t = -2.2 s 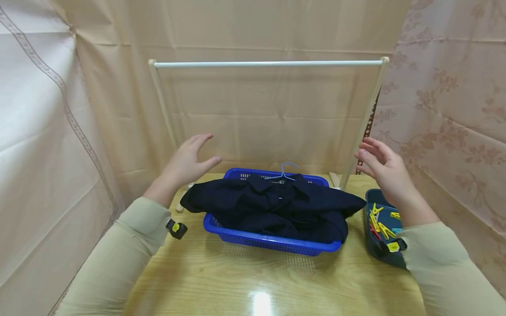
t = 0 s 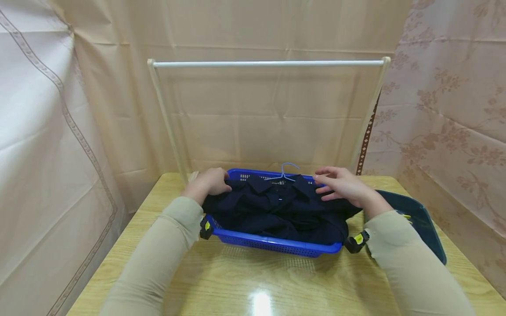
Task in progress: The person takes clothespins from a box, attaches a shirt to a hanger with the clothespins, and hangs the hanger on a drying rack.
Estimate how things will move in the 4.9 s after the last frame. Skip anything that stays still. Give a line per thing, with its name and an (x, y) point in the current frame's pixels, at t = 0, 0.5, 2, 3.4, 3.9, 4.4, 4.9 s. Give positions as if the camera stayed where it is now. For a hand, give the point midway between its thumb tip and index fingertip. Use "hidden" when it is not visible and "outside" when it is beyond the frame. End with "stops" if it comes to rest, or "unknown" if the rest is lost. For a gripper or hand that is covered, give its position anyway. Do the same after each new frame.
dark navy shirt on a blue wire hanger: (277, 208) (277, 209) (277, 209) (279, 198) (278, 198) (276, 191) (267, 183)
left hand: (231, 184) (230, 189) (227, 191) (229, 166) (224, 164) (215, 153) (195, 146)
right hand: (315, 175) (314, 177) (313, 176) (323, 167) (331, 164) (344, 151) (344, 148)

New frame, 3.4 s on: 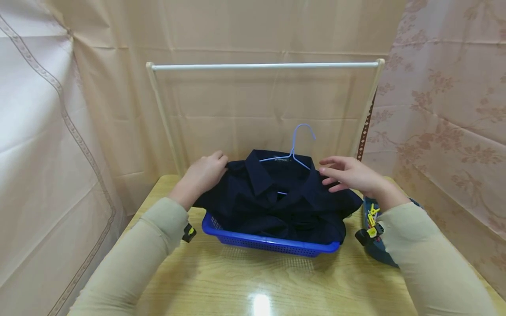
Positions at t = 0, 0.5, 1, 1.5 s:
dark navy shirt on a blue wire hanger: (277, 198) (276, 198) (274, 191) (265, 183)
left hand: (227, 167) (223, 165) (213, 154) (193, 148)
right hand: (320, 167) (328, 164) (340, 151) (340, 148)

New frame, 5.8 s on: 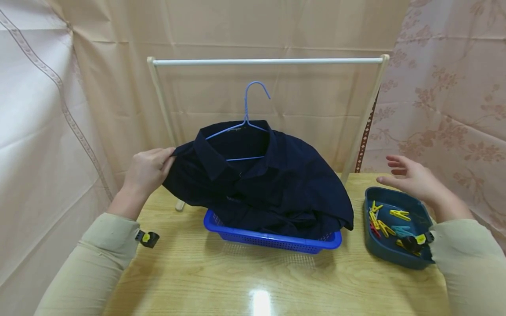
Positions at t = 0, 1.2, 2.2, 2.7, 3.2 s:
right hand: (381, 166) (388, 193) unknown

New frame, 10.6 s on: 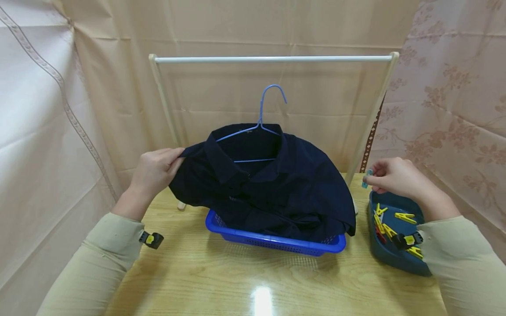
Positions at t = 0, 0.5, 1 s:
teal clothespin: (367, 179) (356, 170) (336, 163)
right hand: (366, 179) (359, 173) (340, 164)

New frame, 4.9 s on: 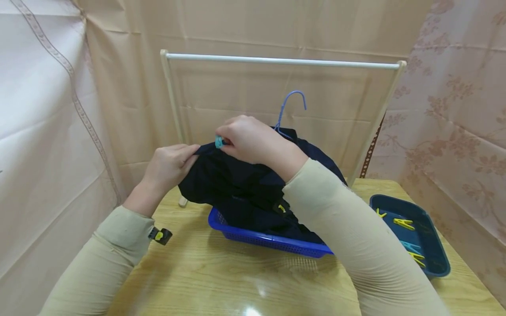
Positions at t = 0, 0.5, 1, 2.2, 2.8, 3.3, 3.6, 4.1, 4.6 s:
right hand: (225, 148) (224, 149) (224, 151) (237, 148) (263, 139) (296, 129) (314, 124) (347, 119) (372, 126)

